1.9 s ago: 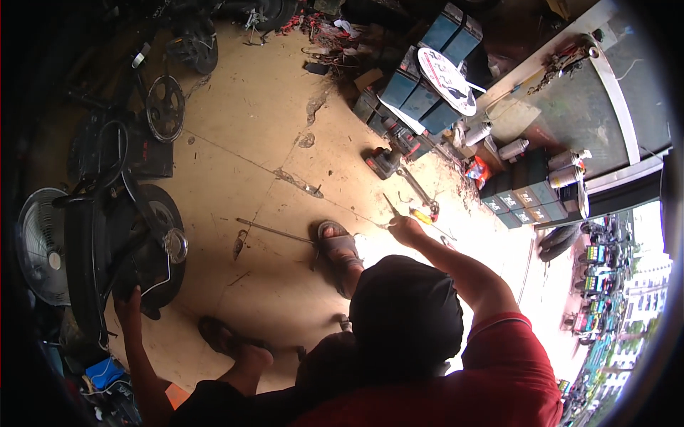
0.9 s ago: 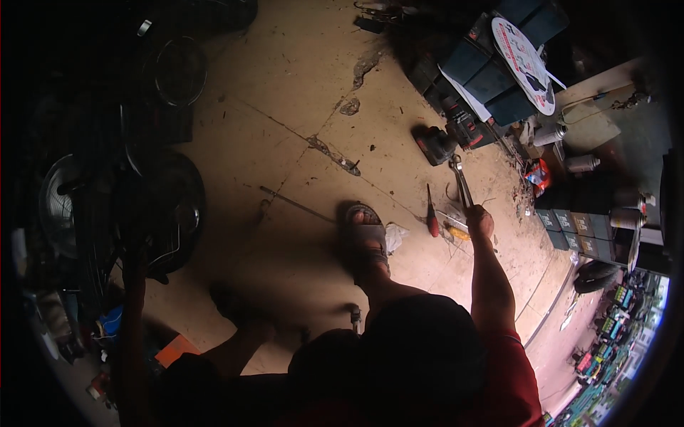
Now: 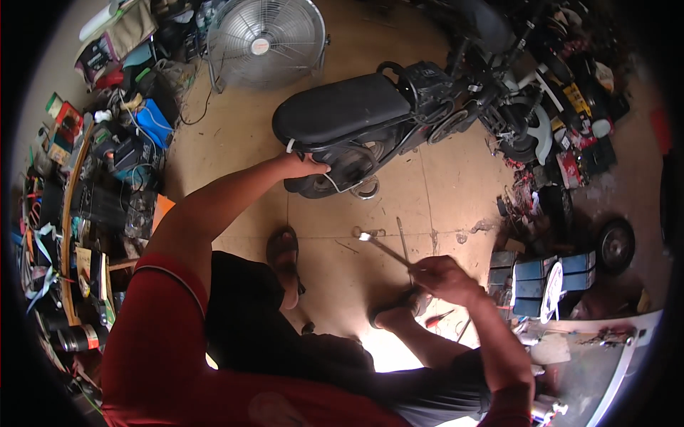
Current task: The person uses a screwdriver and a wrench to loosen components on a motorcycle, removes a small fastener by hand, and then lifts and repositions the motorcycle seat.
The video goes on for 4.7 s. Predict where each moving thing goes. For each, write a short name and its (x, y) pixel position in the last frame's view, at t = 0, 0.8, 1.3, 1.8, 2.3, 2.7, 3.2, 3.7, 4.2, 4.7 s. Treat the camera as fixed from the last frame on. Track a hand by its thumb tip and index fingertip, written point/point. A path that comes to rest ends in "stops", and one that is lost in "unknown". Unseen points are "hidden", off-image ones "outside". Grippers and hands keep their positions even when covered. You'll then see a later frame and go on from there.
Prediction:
black electric bike with padded seat: (401, 107) (403, 106) (399, 108) (402, 107) (402, 108) (401, 111) (384, 104) (388, 113) (368, 100) (384, 114)
silver double-ended ring wrench: (389, 252) (345, 195) (387, 219) (366, 217) (399, 211) (363, 225) (335, 217) (360, 269) (361, 268) (322, 289)
left hand: (326, 169)/(316, 165) (330, 174)/(322, 161) (335, 169)/(331, 155) (332, 163)/(333, 151) (331, 156)/(334, 150) (336, 163)/(324, 152) (304, 159)/(305, 158) (323, 173)/(319, 148) (279, 141)/(285, 131) (296, 96)/(292, 95)
right hand: (417, 275)/(414, 279) (373, 224)/(379, 228) (395, 251)/(384, 254) (378, 246)/(373, 243) (387, 246)/(381, 241) (365, 254)/(358, 252) (339, 241)/(329, 240) (350, 282)/(345, 292) (360, 292)/(359, 297) (402, 273)/(413, 267)

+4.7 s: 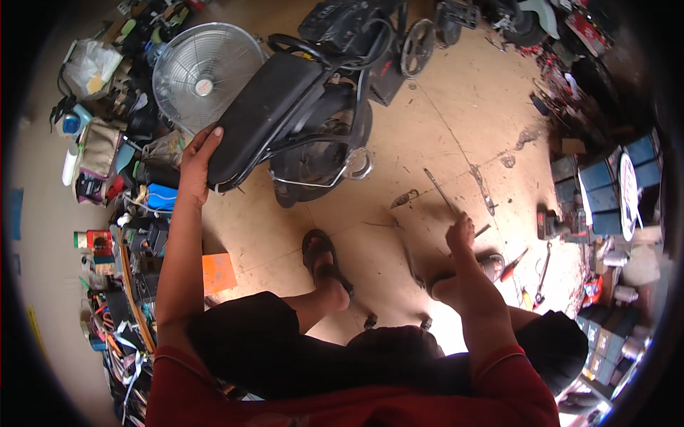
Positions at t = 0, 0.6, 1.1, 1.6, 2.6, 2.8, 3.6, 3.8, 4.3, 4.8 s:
black electric bike with padded seat: (318, 83) (311, 86) (331, 76) (421, 70) (470, 78) (490, 80) (553, 128) (560, 134) stops
T-handle socket wrench: (449, 203) (396, 258) stops
left hand: (216, 132)/(221, 128) (202, 137)/(218, 131) (218, 129)/(233, 123) (370, 132)/(385, 136) (482, 174)/(476, 171) (524, 188)/(510, 177) (584, 250)/(559, 191) (581, 263)/(560, 202) (533, 242)/(528, 226) (504, 203)/(512, 209)
right hand: (451, 227)/(461, 215) (369, 177)/(361, 183) (375, 164)/(373, 173) (484, 150)/(489, 164) (526, 151)/(521, 147) (533, 159)/(529, 158) (542, 240)/(533, 241) (566, 226)/(553, 226) (595, 184)/(613, 169) (595, 181)/(611, 170)

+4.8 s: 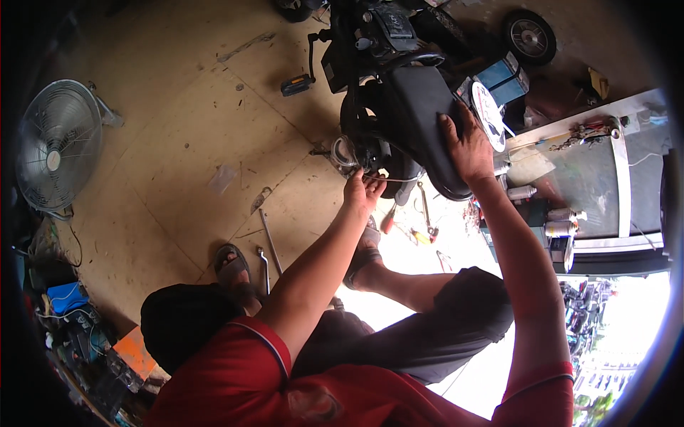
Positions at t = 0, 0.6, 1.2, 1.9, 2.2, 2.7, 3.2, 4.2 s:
black electric bike with padded seat: (395, 85) (399, 84) (402, 82) (417, 83) (430, 84) (433, 99) (435, 103) (443, 100)
silver double-ended ring wrench: (266, 273) (266, 273) (266, 273) (266, 273) (266, 273) hidden hidden (300, 259)
T-handle socket wrench: (271, 244) (271, 244) (271, 244) (271, 244) (271, 244) (271, 244) (295, 239) (331, 228)
left hand: (360, 166)/(370, 168) (369, 164)/(380, 167) (372, 179)/(372, 175) (407, 118)/(406, 100) (445, 121)/(441, 97) (462, 119)/(456, 101) (472, 127)/(464, 113) (460, 121)/(454, 104)

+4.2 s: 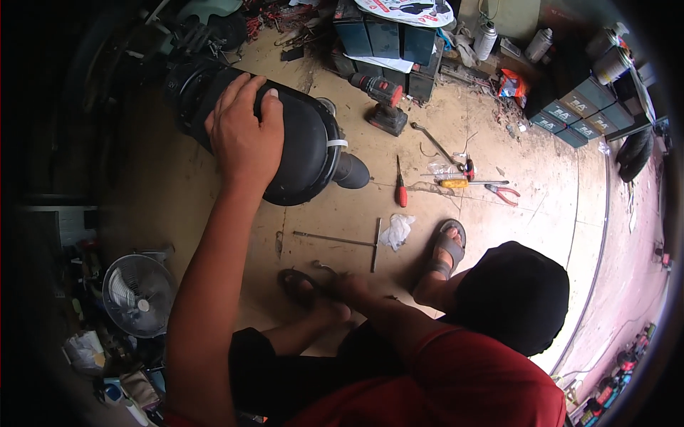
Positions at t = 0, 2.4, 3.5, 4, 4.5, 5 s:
black electric bike with padded seat: (230, 107) (248, 91) hidden (263, 74) (272, 81) (268, 83)
silver double-ended ring wrench: (337, 275) (411, 188) (445, 182) stops
left hand: (272, 92)/(262, 78) (277, 105)/(285, 90) unknown
right hand: (335, 285)/(339, 282) (430, 208)/(433, 209) (340, 181)/(346, 151) (336, 183)/(343, 161) (361, 164)/(359, 169) (352, 166)/(337, 177)

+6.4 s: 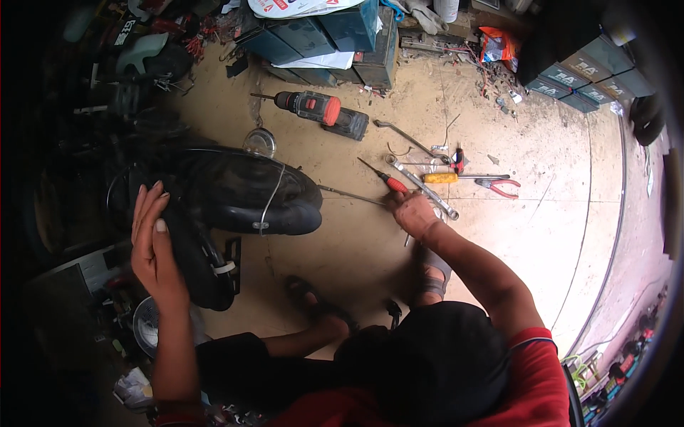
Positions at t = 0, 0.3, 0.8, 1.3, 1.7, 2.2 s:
black electric bike with padded seat: (160, 187) (142, 216) (148, 219) (144, 230) (148, 230) (150, 221)
T-handle socket wrench: (366, 199) (386, 192) stops
left hand: (159, 222)/(165, 195) (170, 218)/(170, 197) (159, 204)/(155, 182) (175, 231)/(179, 226) (288, 200)/(292, 198) (293, 193)/(293, 188)
right hand: (400, 210)/(398, 207) (439, 227)/(437, 216) (483, 252)/(478, 204) (216, 276)/(214, 197) (202, 274)/(198, 185) (211, 272)/(201, 185)

